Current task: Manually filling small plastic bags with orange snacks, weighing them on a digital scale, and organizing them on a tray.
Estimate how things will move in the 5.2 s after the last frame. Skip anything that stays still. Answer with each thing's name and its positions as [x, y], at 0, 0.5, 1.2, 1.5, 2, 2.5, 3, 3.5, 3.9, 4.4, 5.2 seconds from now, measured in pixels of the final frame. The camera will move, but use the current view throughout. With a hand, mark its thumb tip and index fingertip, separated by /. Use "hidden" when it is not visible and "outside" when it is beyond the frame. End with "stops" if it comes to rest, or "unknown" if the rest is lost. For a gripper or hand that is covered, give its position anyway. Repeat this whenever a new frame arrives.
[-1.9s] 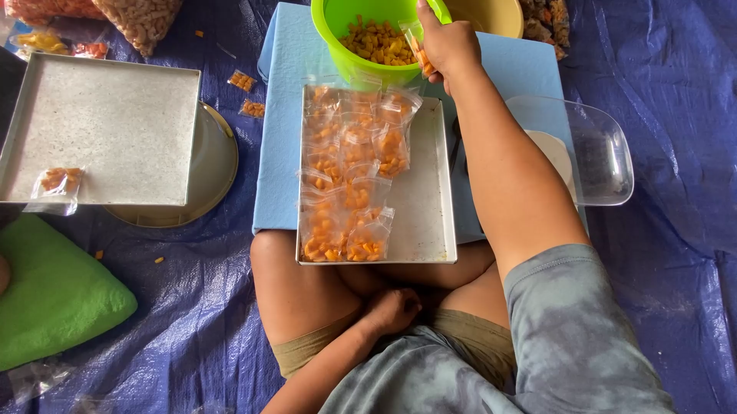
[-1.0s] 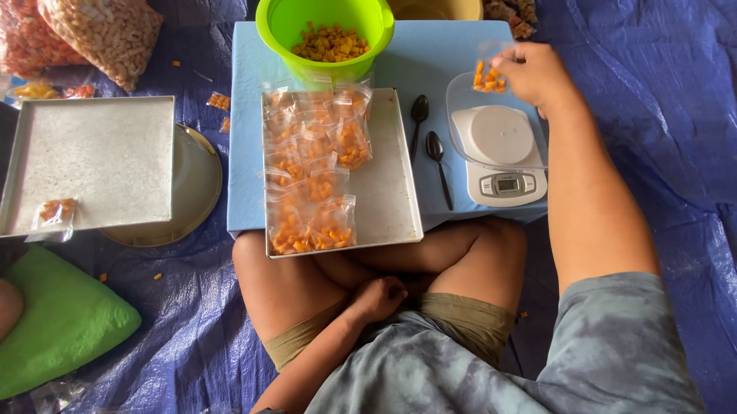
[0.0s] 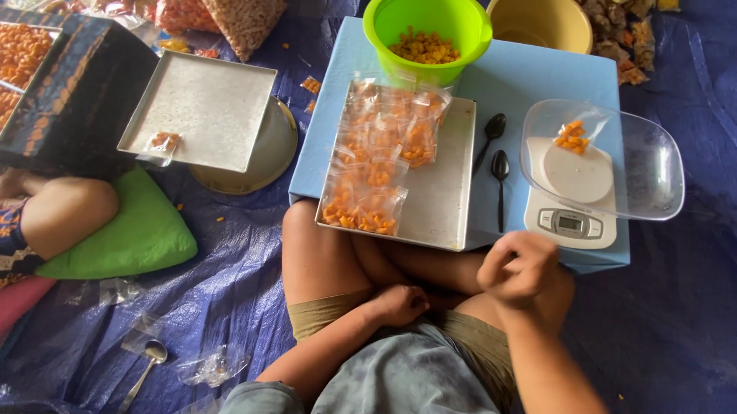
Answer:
left hand: [427, 307]/[426, 303] [422, 304]/[416, 299] [421, 304]/[410, 291] [419, 304]/[409, 284] [418, 304]/[409, 285] [417, 304]/[408, 295] [412, 293]/[410, 291] [424, 290]/[410, 295] [417, 291]/[409, 294] [417, 299]/[412, 297] [421, 295]/[416, 292]
right hand: [511, 234]/[503, 240] [422, 281]/[422, 286] [423, 283]/[423, 280] [425, 284]/[425, 275] [423, 287]/[424, 274] [425, 287]/[424, 274] [424, 286]/[422, 275] [426, 290]/[423, 276] [424, 288]/[422, 277] [437, 295]/[437, 288] [612, 114]/[611, 113]

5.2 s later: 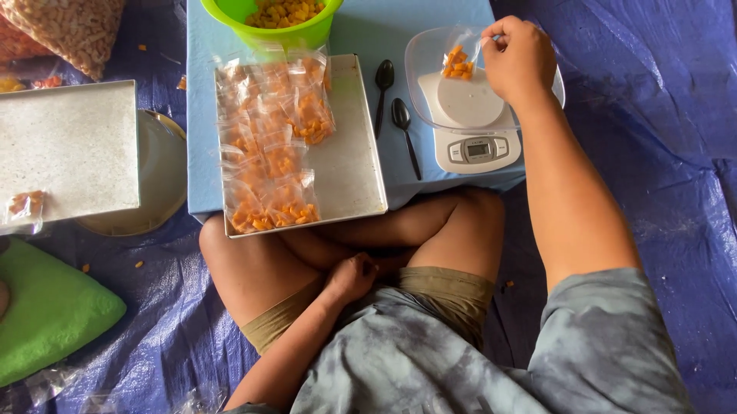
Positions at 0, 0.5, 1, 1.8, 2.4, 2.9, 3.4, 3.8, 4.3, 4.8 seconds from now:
small clear bag of orange snacks: [459, 60] [459, 68] [402, 64] [308, 127] stops
small clear bag of orange snacks: [24, 208] [24, 208] [24, 208] [24, 208] [24, 208] [24, 208] [24, 208] [28, 200] [3, 155] [151, 94]
left hand: [375, 269]/[370, 267] [373, 270]/[369, 270] [376, 272]/[372, 271] [380, 273]/[378, 271] [243, 286]/[259, 295] [89, 231]/[71, 227] [62, 230]/[11, 220] [52, 218]/[26, 214] [23, 162]/[14, 156] [143, 109]/[136, 91]
right hand: [489, 42]/[488, 42] [476, 52]/[477, 48] [428, 50]/[428, 48] [312, 150]/[307, 116] [323, 135]/[329, 97] [381, 157]/[388, 134] [406, 160]/[411, 142] [410, 161]/[416, 144] [419, 168]/[425, 154] [409, 189]/[414, 173]

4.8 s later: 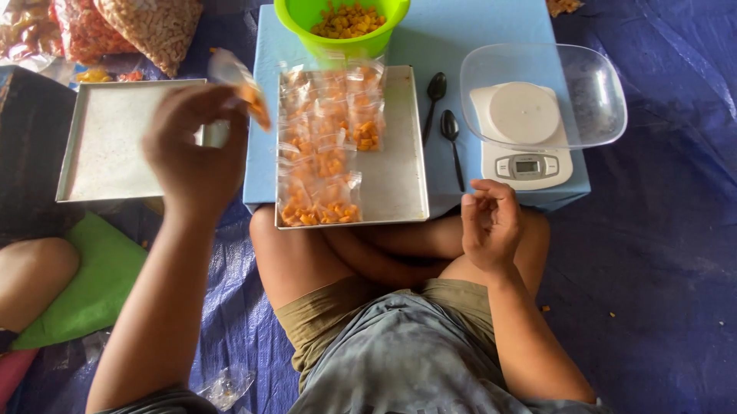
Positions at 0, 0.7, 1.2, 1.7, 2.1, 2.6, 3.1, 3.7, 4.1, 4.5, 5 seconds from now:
small clear bag of orange snacks: [246, 94] [468, 220] [519, 86] [513, 73] stops
left hand: [234, 108]/[233, 92] [441, 241]/[456, 202] [404, 294]/[405, 258] [410, 289]/[409, 278] [418, 286]/[410, 282] [419, 286]/[409, 284] [416, 279]/[414, 276] [411, 274]/[409, 270] [412, 273]/[409, 269] [412, 273]/[409, 269] [412, 267]/[410, 257]
right hand: [466, 200]/[474, 184] [477, 211]/[477, 205] [542, 66]/[539, 65] [602, 109]/[614, 104] [422, 246]/[419, 242] [411, 249]/[412, 249] [412, 253]/[413, 249] [412, 257]/[410, 247] [412, 256]/[410, 246] [416, 257]/[410, 243] [422, 256]/[412, 243]

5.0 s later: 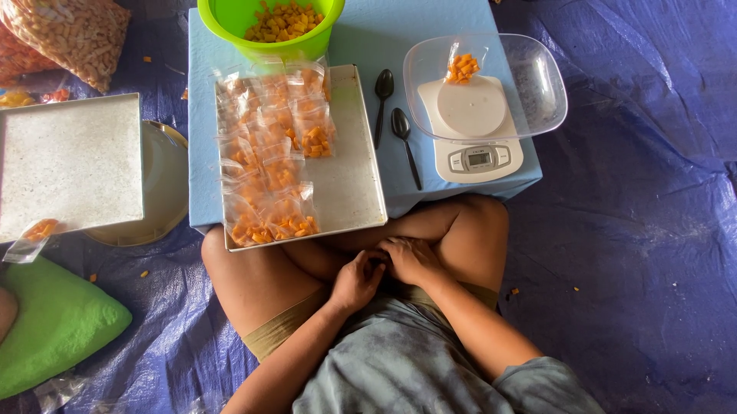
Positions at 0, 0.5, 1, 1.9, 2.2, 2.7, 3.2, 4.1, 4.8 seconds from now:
small clear bag of orange snacks: [464, 66] [464, 66] [467, 68] [431, 37] [368, 3] [324, 17] [316, 12] [319, 8] outside
left hand: [383, 269]/[381, 258] [382, 270]/[368, 246] [380, 271]/[369, 242] [384, 279]/[384, 258] [383, 279]/[383, 260] [383, 281]/[386, 267] stops
right hand: [393, 256]/[383, 244] [410, 235]/[430, 241] [463, 59]/[495, 74] [430, 46]/[436, 38] [364, 9]/outside [320, 32]/[320, 23] [316, 30]/[323, 16] [320, 20]/[324, 11] [316, 10]/[329, 7]

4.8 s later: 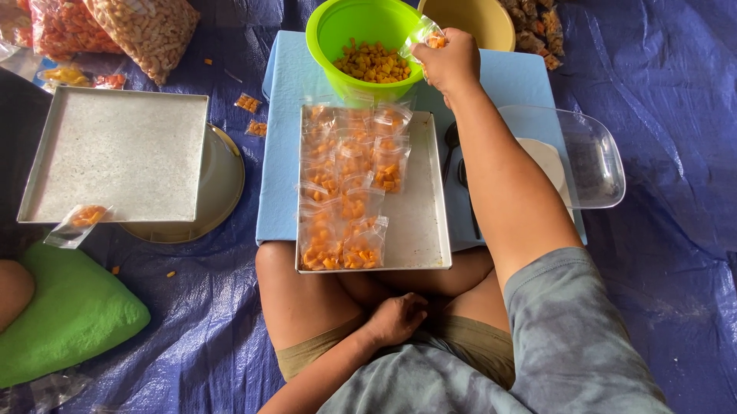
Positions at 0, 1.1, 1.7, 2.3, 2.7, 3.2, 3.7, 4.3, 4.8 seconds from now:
small clear bag of orange snacks: [427, 40] [426, 57] [482, 73] [551, 135] [545, 146] [536, 136] [533, 130] stops
right hand: [416, 49]/[427, 48] [418, 43]/[422, 52] [499, 54]/[493, 52] [564, 124]/[558, 122] [558, 136]/[548, 134] [553, 128]/[545, 122] [626, 138]/[635, 129] [554, 278]/[567, 275] [482, 278]/[505, 258]

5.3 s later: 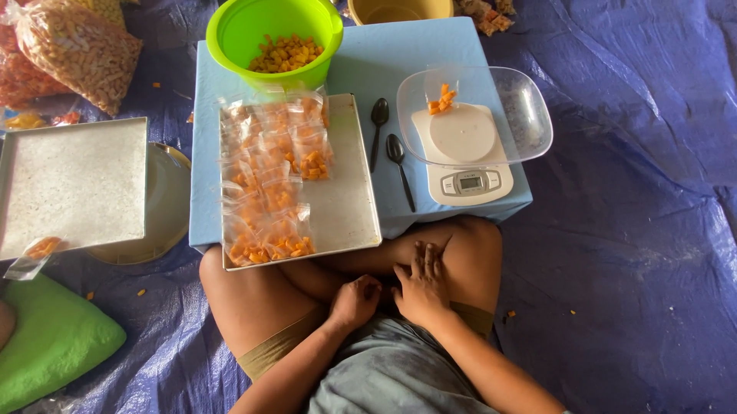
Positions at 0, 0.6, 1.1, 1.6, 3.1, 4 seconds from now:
left hand: [378, 290]/[378, 287] [378, 289]/[377, 285] [376, 289]/[378, 284] [379, 288]/[378, 284] [306, 362]/[291, 387] [305, 352]/[291, 385]
right hand: [392, 289]/[398, 266] [387, 300]/[387, 277] [382, 305]/[384, 297] [405, 265]/[409, 277] [515, 96]/[514, 81] [458, 74]/[453, 50]

